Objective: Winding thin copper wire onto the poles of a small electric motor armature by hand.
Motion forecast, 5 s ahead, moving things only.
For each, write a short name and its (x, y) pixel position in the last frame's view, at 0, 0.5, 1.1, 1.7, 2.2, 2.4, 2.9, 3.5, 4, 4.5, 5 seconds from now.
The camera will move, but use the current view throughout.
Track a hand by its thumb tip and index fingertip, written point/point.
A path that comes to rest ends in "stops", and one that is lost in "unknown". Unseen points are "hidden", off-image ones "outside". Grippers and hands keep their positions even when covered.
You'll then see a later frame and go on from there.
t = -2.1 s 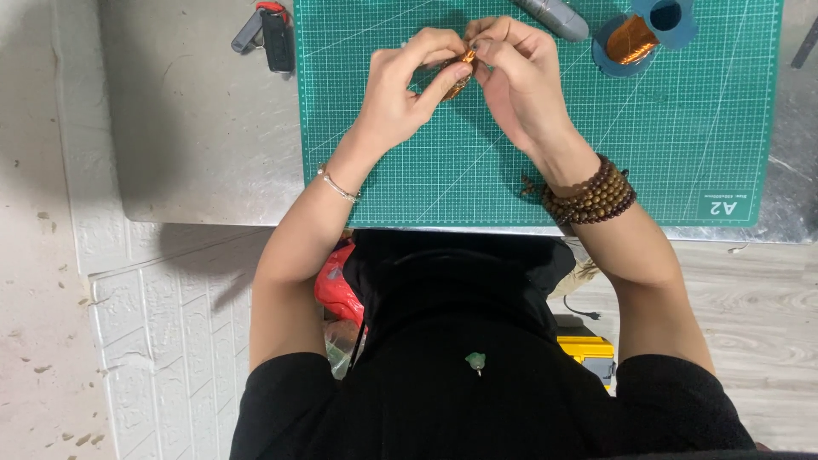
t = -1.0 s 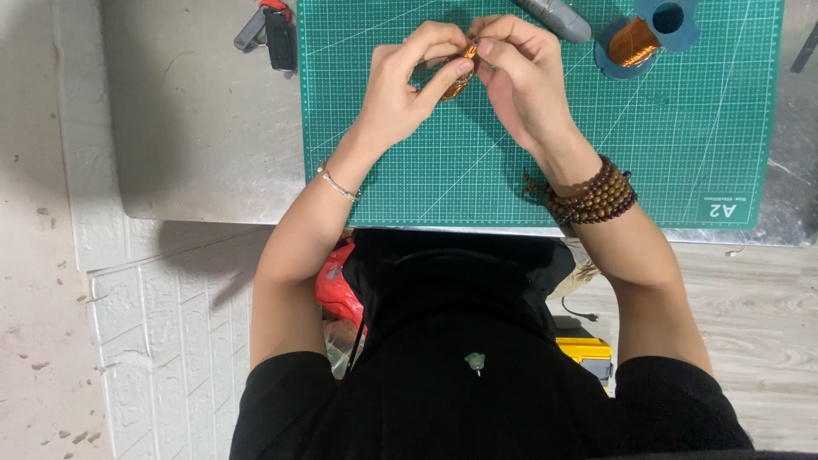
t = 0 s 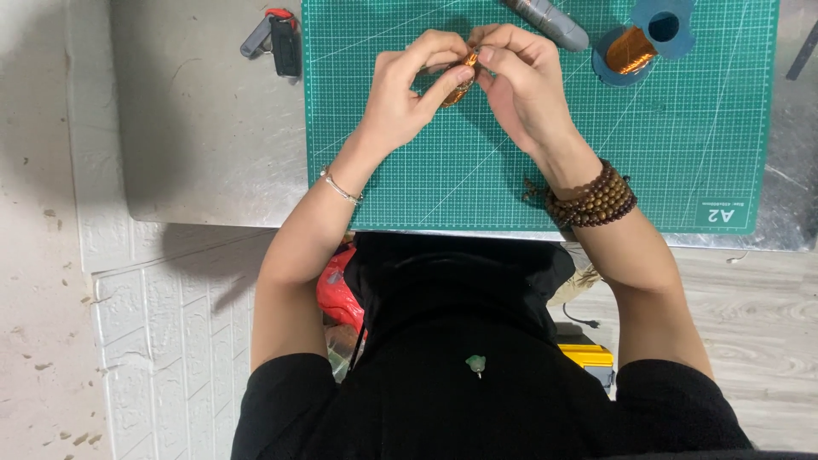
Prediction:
left hand: (470, 71)/(468, 52) (471, 68)/(466, 48) (471, 69)/(466, 49) (473, 64)/(461, 57) (462, 59)/(450, 54) (465, 59)/(453, 48) (468, 62)/(470, 45) (463, 57)/(458, 71) stops
right hand: (478, 53)/(479, 63) (481, 55)/(478, 61) (474, 60)/(475, 54) (473, 61)/(470, 52) (477, 49)/(465, 50) (480, 45)/(474, 59) (478, 45)/(471, 42) (469, 61)/(463, 56) (465, 63)/(459, 58) stops

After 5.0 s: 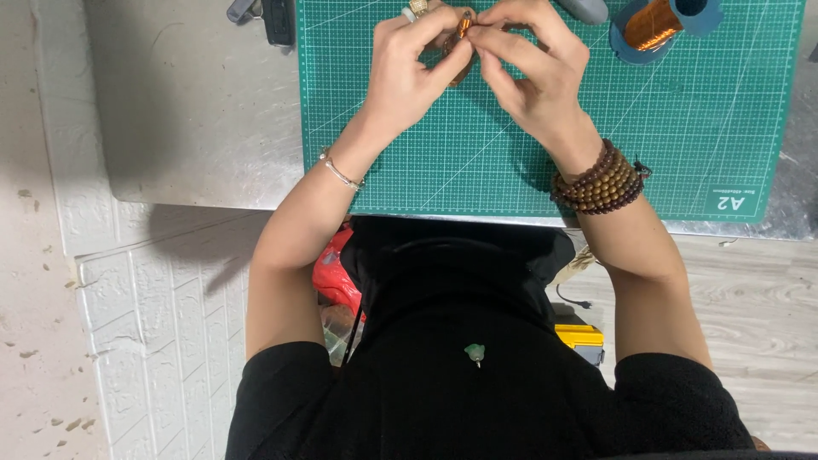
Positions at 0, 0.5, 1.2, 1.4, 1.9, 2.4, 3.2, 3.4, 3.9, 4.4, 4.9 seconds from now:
copper-wound motor armature: (459, 47) (459, 46) (461, 49) (462, 47) (463, 48) (462, 47) (464, 37) (464, 39) (460, 30) (451, 18) (454, 31)
left hand: (471, 31)/(470, 36) (468, 30)/(467, 33) (470, 30)/(469, 38) (471, 30)/(469, 38) (477, 30)/(463, 49) (478, 31)/(482, 30) (473, 17)/(483, 26) (472, 24)/(480, 48) (473, 24)/(485, 22) (477, 17)/(466, 10) (461, 11)/(476, 8)
right hand: (481, 34)/(469, 32) (478, 33)/(467, 27) (476, 38)/(468, 32) (479, 38)/(472, 28) (481, 30)/(476, 25) (483, 28)/(482, 4) (493, 8)/(490, 15) (496, 8)/(496, 22) (497, 23)/(490, 23) (502, 11)/(500, 20) (510, 8)/(509, 15)

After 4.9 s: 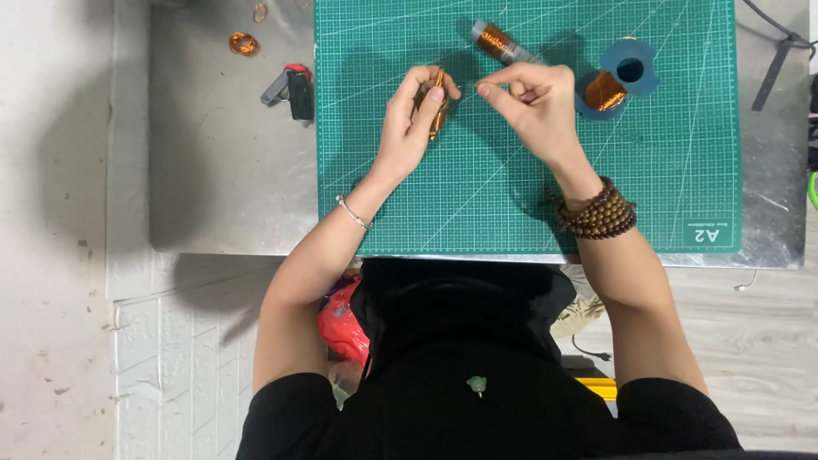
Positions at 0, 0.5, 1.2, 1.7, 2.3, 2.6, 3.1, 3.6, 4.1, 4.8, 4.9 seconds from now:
copper-wound motor armature: (436, 103) (436, 106) (434, 107) (434, 107) (433, 107) (435, 107) (427, 113) (428, 110) (429, 100) (427, 116) (426, 117)
thin copper wire strand: (468, 84) (469, 88) (471, 82) (474, 76) (479, 69) (479, 70) (466, 87) (459, 92) (452, 96) (458, 101) (456, 102)
left hand: (439, 89)/(452, 86) (441, 92)/(442, 84) (448, 95)/(450, 93) (443, 94)/(447, 90) (438, 94)/(453, 83) (435, 89)/(448, 84) (429, 105)/(438, 117) (432, 99)/(435, 114) (437, 94)/(446, 86) (434, 98)/(442, 112) (432, 97)/(440, 110)
right hand: (480, 85)/(479, 90) (481, 84)/(482, 91) (492, 74)/(491, 77) (502, 62)/(503, 76) (513, 52)/(513, 60) (516, 48)/(521, 62) (508, 56)/(561, 92) (445, 109)/(444, 90) (458, 97)/(459, 101) (469, 90)/(491, 117) (467, 90)/(498, 121)

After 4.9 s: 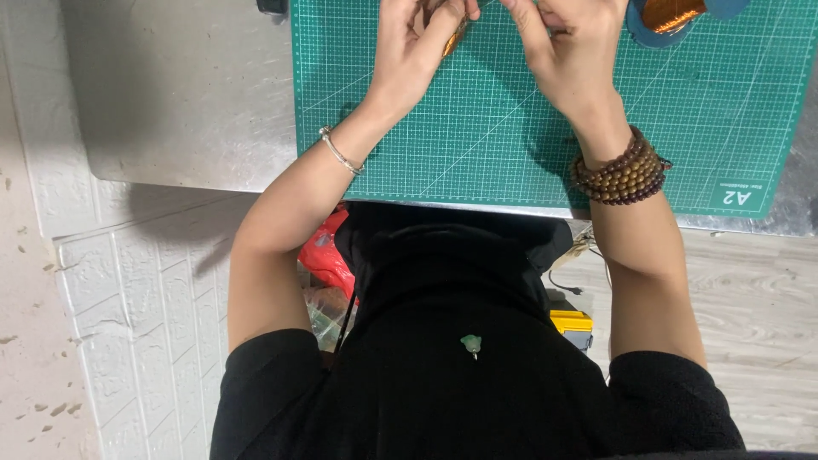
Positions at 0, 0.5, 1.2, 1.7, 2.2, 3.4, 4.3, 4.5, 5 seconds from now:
copper-wound motor armature: (451, 23) (452, 20) (456, 6) (456, 2) (462, 11) (454, 24) (460, 18) stops
thin copper wire strand: (489, 4) (489, 1) outside outside outside outside hidden hidden hidden
left hand: outside/(472, 15) outside/(475, 12) outside outside outside outside outside/(471, 23) outside/(471, 24) outside/(482, 1)
right hand: outside/(541, 38) outside/(542, 32) outside/(496, 7) outside outside outside/(572, 28) outside (490, 11)/outside (490, 2)/(498, 20)

